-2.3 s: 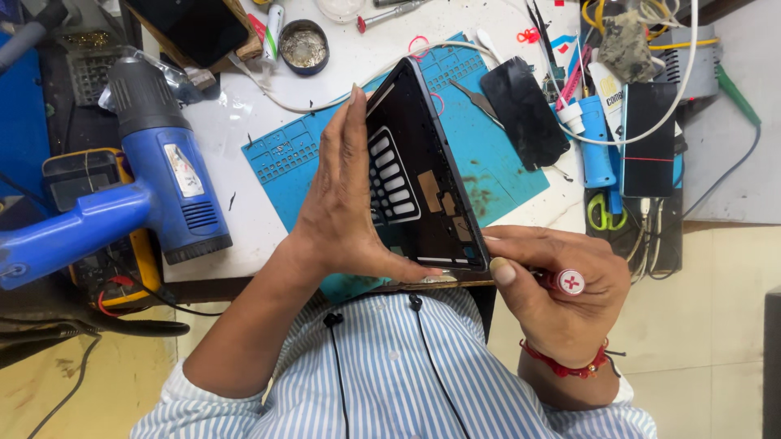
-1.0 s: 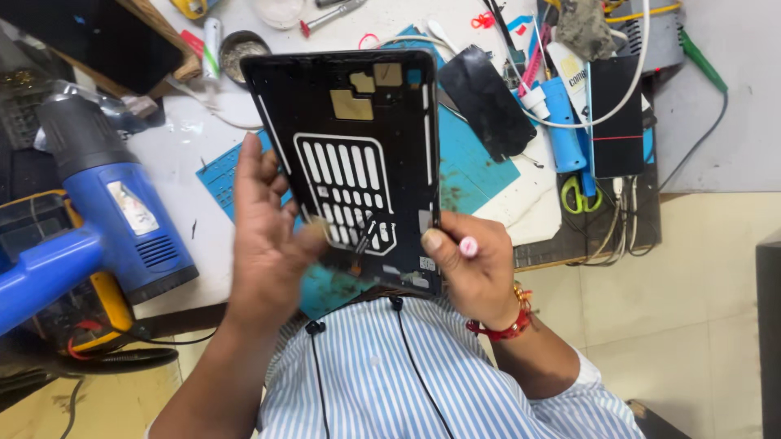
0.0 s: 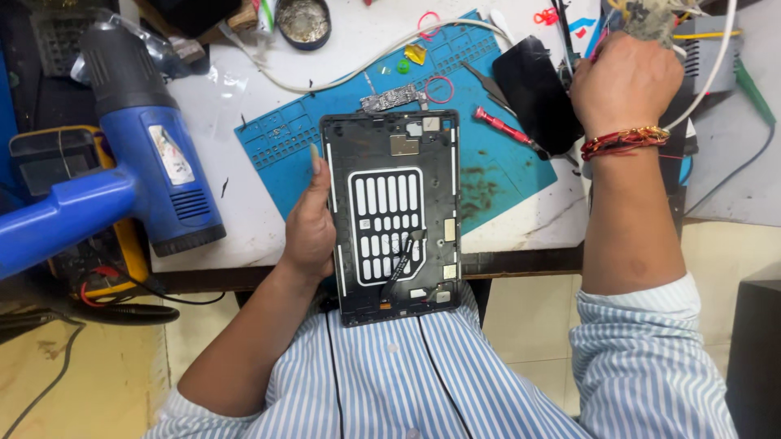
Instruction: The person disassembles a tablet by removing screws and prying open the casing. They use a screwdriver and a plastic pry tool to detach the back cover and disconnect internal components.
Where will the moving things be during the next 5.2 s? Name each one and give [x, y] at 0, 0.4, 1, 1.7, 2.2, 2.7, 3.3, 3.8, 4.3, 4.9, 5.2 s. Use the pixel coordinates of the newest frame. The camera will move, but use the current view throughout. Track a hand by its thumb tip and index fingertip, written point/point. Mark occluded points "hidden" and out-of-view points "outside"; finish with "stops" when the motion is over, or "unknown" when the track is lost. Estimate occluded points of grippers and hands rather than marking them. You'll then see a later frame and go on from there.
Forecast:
tablet: [392, 216] [396, 218] [393, 218] [397, 227] [399, 228] [395, 236] [396, 231] [394, 234] [407, 222] [415, 223] [418, 227]
black tablet back cover frame: [392, 207] [396, 211] [393, 212] [398, 220] [399, 221] [395, 229] [397, 224] [394, 226] [407, 216] [426, 218] [432, 220]
pink utility knife: [598, 44] [598, 44] [552, 147] [580, 171] [575, 177] [596, 164] [588, 190] [577, 212] [569, 170] stops
left hand: [320, 161]/[367, 153] [318, 166]/[368, 157] [315, 170]/[361, 160] [310, 183]/[358, 175] [333, 217]/[332, 182] [324, 234]/[322, 208] [316, 226]/[317, 198] [311, 242]/[318, 214] [350, 206]/[321, 147] [409, 200]/[373, 120] [431, 191]/[417, 131]
right hand: [592, 64]/[610, 66] [600, 66]/[614, 49] [542, 157]/[547, 142] [540, 153]/[542, 127] [513, 144]/[518, 133] [519, 143]/[519, 134] [530, 161]/[526, 150] [514, 162]/[519, 152] [538, 155]/[521, 143] [537, 160]/[523, 151] [531, 160]/[517, 150]

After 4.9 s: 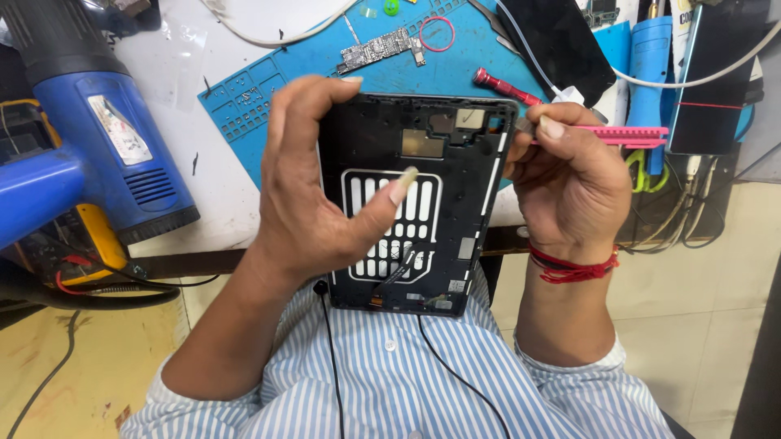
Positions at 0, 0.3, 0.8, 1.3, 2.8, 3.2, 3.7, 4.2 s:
tablet: [409, 207] [419, 214] [445, 211] [433, 206] [400, 207] [419, 170] [403, 170] [392, 178]
black tablet back cover frame: [421, 201] [429, 204] [437, 208] [435, 209] [413, 197] [417, 158] [407, 159] [404, 161]
pink utility knife: [600, 134] [600, 131] [601, 170] [586, 223] [501, 175] [490, 91] [447, 83] [448, 74]
left hand: [397, 184]/[347, 85] [422, 173]/[404, 97] [445, 177]/[431, 100] [450, 181]/[425, 88] [409, 116]/[403, 103] [381, 82]/[383, 49] [350, 91]/[357, 82] [356, 117]/[344, 127]
right hand: [560, 123]/[542, 114] [552, 125]/[536, 112] [535, 146]/[527, 133] [516, 163]/[526, 153] [463, 185]/[450, 184] [474, 118]/[461, 119] [435, 104]/[438, 90] [436, 95]/[446, 88]

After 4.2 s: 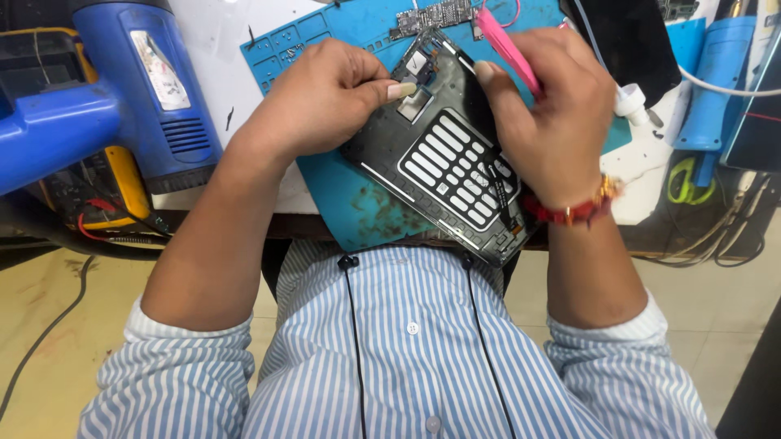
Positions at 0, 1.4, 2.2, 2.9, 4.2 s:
tablet: [442, 152] [457, 103] [438, 101] [436, 98] [441, 140]
black tablet back cover frame: [442, 140] [448, 200] [732, 83] [642, 11] [657, 33]
pink utility knife: [508, 51] [528, 231] [773, 212] [656, 66] [569, 143]
left hand: [398, 87]/[381, 97] [402, 201]/[484, 155] [455, 202]/[451, 167] [365, 173]/[315, 120] [381, 166]/[347, 117]
right hand: [491, 73]/[503, 66] [495, 222]/[544, 193] [737, 154]/[729, 173] [634, 74]/[657, 56] [510, 127]/[511, 116]

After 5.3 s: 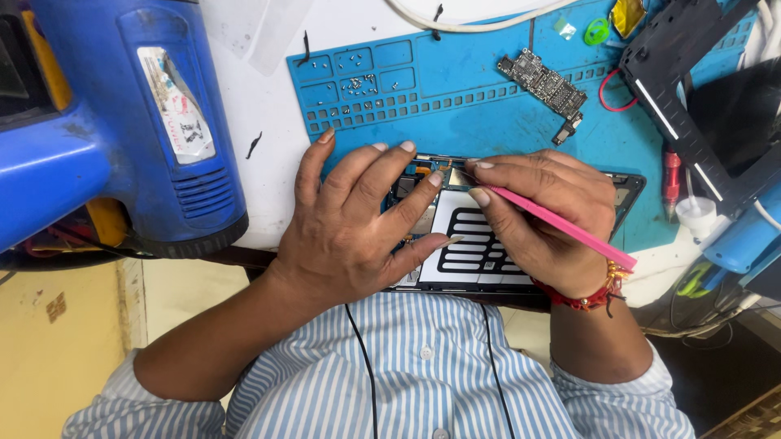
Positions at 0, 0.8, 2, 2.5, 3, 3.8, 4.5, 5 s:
tablet: [494, 226] [492, 224] [489, 214] [490, 218] [493, 224] [507, 241] stops
pink utility knife: [552, 219] [568, 233] [540, 241] [578, 202] [680, 241] [580, 197] [560, 198] [569, 190]
left hand: [445, 242]/[433, 180] [447, 235]/[439, 176] [445, 226]/[436, 173] [446, 223]/[437, 169] [447, 225]/[438, 174] [444, 239]/[438, 188] stops
right hand: [475, 190]/[482, 167] [477, 187]/[483, 167] [475, 185]/[469, 164] [489, 168]/[500, 142] [594, 197]/[589, 170] [492, 182]/[497, 167] [477, 182]/[478, 170] [481, 178]/[483, 167]

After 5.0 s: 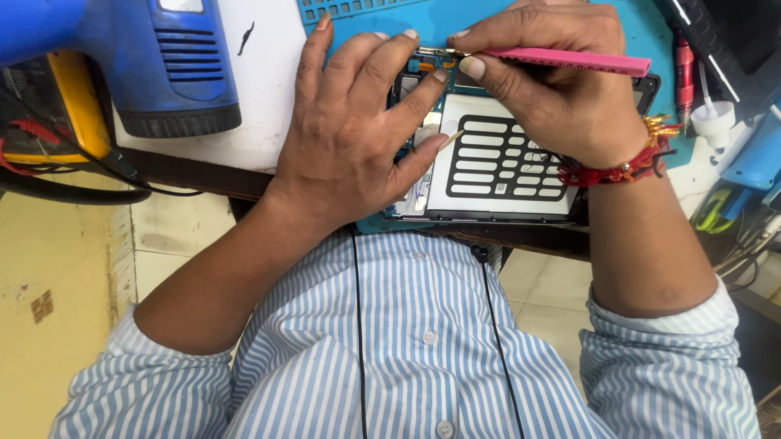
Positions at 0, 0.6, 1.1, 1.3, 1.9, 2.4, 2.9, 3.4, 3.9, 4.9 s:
tablet: [504, 140] [499, 140] [499, 138] [500, 141] [500, 139] [502, 132] [497, 128] [490, 123] [493, 123] [498, 127]
pink utility knife: [564, 60] [495, 17] [450, 36] [452, 36] [482, 19] [593, 61] [548, 97] [525, 141] [553, 92] [573, 46]
right hand: [472, 65]/[473, 48] [459, 30]/[459, 17] [468, 25]/[475, 30] [472, 23]/[481, 27] [531, 19]/[514, 14] [503, 62]/[509, 42] [470, 76]/[466, 48] [464, 72]/[453, 56] [472, 69]/[470, 48] [472, 60]/[475, 41]

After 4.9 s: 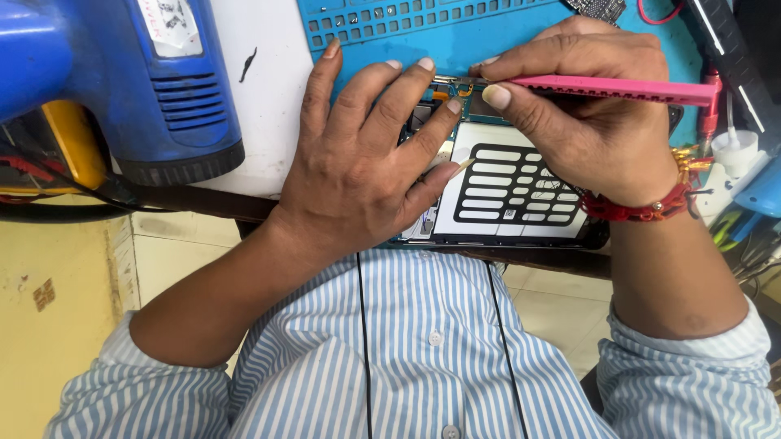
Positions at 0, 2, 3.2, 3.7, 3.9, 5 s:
tablet: [515, 165] [518, 173] [519, 177] [526, 185] [520, 199] [516, 195]
pink utility knife: [604, 88] [646, 71] hidden [622, 97] [642, 109] [642, 145]
left hand: [451, 166]/[443, 111] [440, 164]/[429, 110] [439, 167]/[431, 114] [448, 170]/[451, 109] [450, 175]/[459, 110] [456, 182]/[470, 103]
right hand: [491, 93]/[495, 74] [553, 85]/[539, 67] unknown

